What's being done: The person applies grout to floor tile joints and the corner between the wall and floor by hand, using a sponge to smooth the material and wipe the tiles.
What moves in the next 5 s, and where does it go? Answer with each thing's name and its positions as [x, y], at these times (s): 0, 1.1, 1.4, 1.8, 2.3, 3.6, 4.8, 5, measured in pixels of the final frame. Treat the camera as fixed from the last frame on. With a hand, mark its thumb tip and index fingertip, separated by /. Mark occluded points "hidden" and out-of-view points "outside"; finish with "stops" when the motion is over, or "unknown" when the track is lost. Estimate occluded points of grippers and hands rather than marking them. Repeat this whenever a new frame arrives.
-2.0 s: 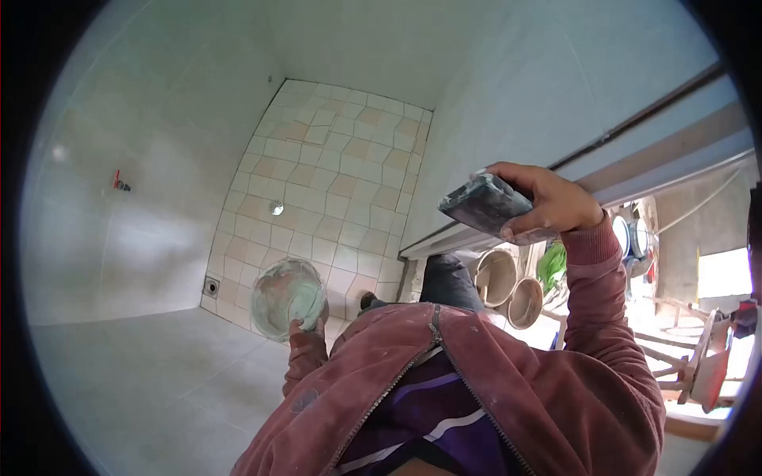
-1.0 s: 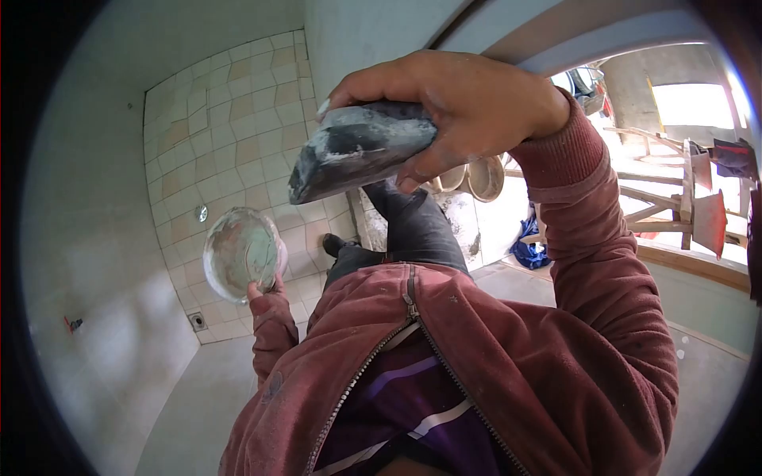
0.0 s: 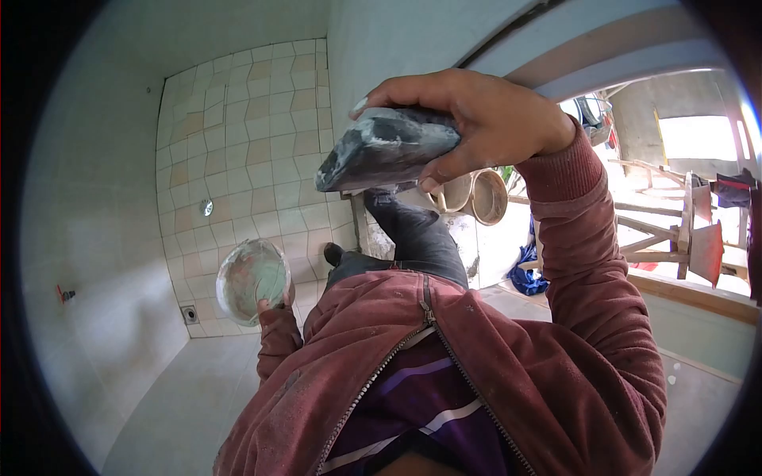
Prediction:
white plastic grout bucket: [255, 282] [263, 335] [264, 320] [266, 322] [267, 346] [129, 193] [138, 148] [154, 150]
dark rectangular grout sponge: [391, 150] [375, 155] [383, 155] [385, 162] [247, 177] [265, 56] [208, 4] [201, 13]
left hand: [265, 294]/[270, 287] [279, 346]/[283, 338] [283, 334]/[285, 330] [289, 338]/[287, 326] [297, 355]/[296, 352] [135, 206]/[134, 211] [132, 169]/[137, 172] [147, 181]/[145, 183]
right hand: [431, 179]/[371, 117] [418, 187]/[348, 122] [426, 186]/[352, 124] [423, 198]/[347, 126] [241, 190]/[241, 165] [249, 58]/[272, 50] [199, 3]/[202, 13] [194, 12]/[197, 23]

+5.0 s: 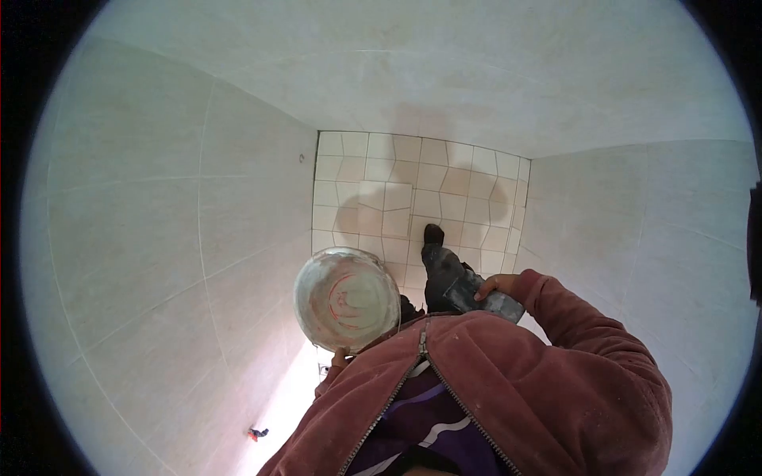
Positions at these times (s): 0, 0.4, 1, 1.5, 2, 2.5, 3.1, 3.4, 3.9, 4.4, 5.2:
white plastic grout bucket: [346, 301] [332, 293] [327, 298] [327, 301] [331, 292] [379, 221] [411, 163] [416, 166] stops
dark rectangular grout sponge: [485, 297] [469, 326] [468, 351] [489, 353] [481, 364] [497, 250] [466, 217] [480, 218] stops
left hand: [355, 355]/[348, 350] [340, 338]/[341, 334] [327, 336]/[333, 336] [326, 336]/[333, 336] [322, 328]/[331, 332] [356, 238]/[347, 233] [389, 165]/[387, 162] [397, 163]/[394, 159] [402, 162]/[399, 149] [400, 168]/[403, 154] [398, 167]/[400, 153]
right hand: [477, 298]/[473, 302] [461, 323]/[459, 325] [467, 340]/[460, 342] [488, 343]/[479, 344] [483, 355]/[474, 355] [493, 254]/[491, 252] [465, 218]/[469, 210] [454, 209]/[461, 198] [441, 218]/[441, 216] [403, 175]/[400, 162] [470, 156]/[476, 151]

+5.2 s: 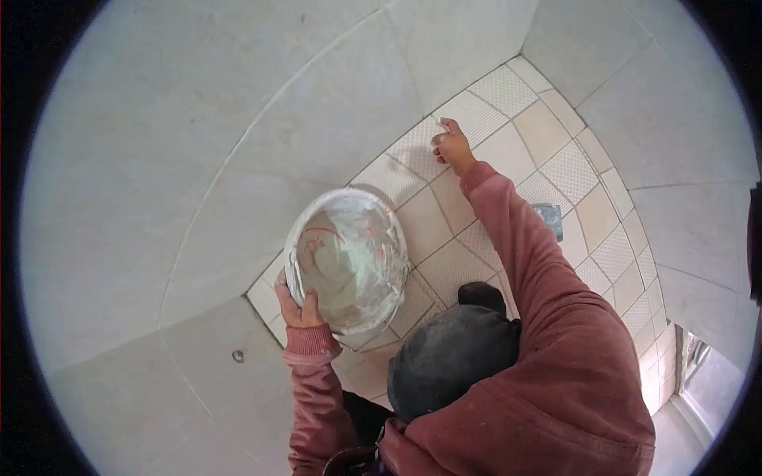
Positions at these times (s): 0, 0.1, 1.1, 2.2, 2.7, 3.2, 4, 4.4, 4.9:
right hand: [434, 140]/[438, 123] [438, 132]/[443, 115] [432, 124]/[439, 108] [440, 120]/[448, 102] [451, 108]/[461, 94] [444, 115]/[456, 97] [447, 110]/[458, 99] [451, 105]/[461, 92] [387, 200]/[380, 185]

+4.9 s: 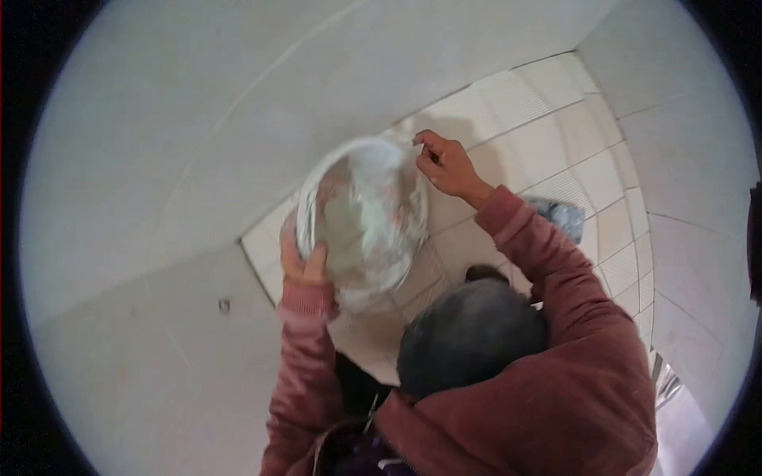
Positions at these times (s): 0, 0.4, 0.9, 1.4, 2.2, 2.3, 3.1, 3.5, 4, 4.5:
white plastic grout bucket: [362, 219] [357, 219] [366, 216] [376, 219] [353, 217] [354, 215] [375, 205] [366, 208] stops
left hand: [321, 242]/[307, 211] [322, 241]/[307, 206] [321, 245]/[307, 212] [331, 251]/[309, 215] [301, 241]/[288, 213] [300, 238]/[288, 209] [331, 230]/[308, 202] [320, 227]/[299, 205] stops
right hand: [421, 161]/[415, 143] [375, 236]/[367, 227] [459, 136]/[455, 133] [500, 84]/[507, 73] [519, 74]/[528, 65] [513, 77]/[520, 68] [531, 74]/[539, 65] [536, 69]/[547, 63] [530, 73]/[536, 65] [546, 71]/[550, 63]

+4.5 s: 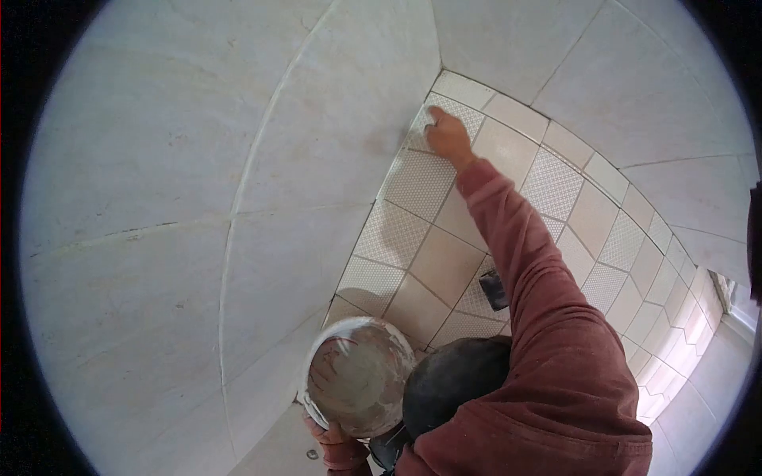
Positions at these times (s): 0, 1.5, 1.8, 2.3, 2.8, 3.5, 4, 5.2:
right hand: [427, 129]/[426, 111] [430, 114]/[429, 102] [431, 105]/[433, 94] [427, 120]/[428, 105] [373, 304]/[361, 298] [383, 378]/[381, 372] [386, 379]/[368, 374] [433, 103]/[450, 72]

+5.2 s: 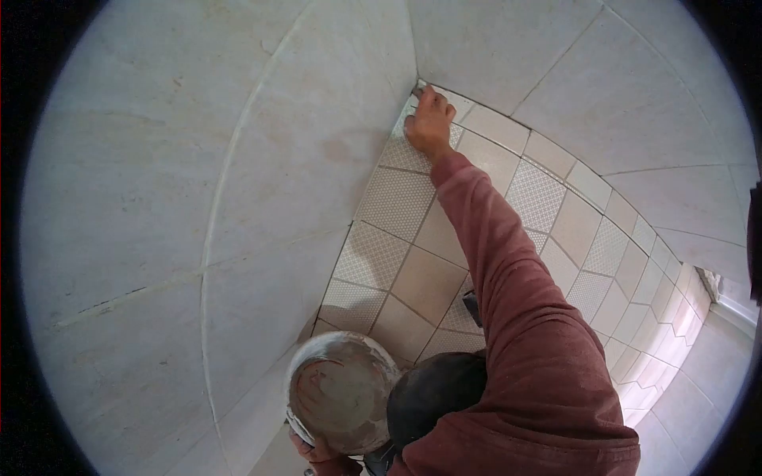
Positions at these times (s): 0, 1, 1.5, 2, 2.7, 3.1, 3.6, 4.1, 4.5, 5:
left hand: [321, 432]/[294, 413] [320, 434]/[295, 416] [317, 432]/[296, 415] [344, 424]/[324, 408] [324, 423]/[302, 405] [315, 427]/[290, 404] [309, 426]/[291, 411] [309, 426]/[291, 410] [310, 427]/[294, 410] [315, 428]/[292, 411]
right hand: [413, 116]/[431, 83] [421, 119]/[431, 87] [503, 162]/[530, 144] [437, 234]/[441, 201] [378, 386]/[371, 378] [363, 366]/[366, 368] [411, 113]/[415, 96] [413, 103]/[414, 88] [410, 104]/[413, 88] [417, 107]/[415, 91]

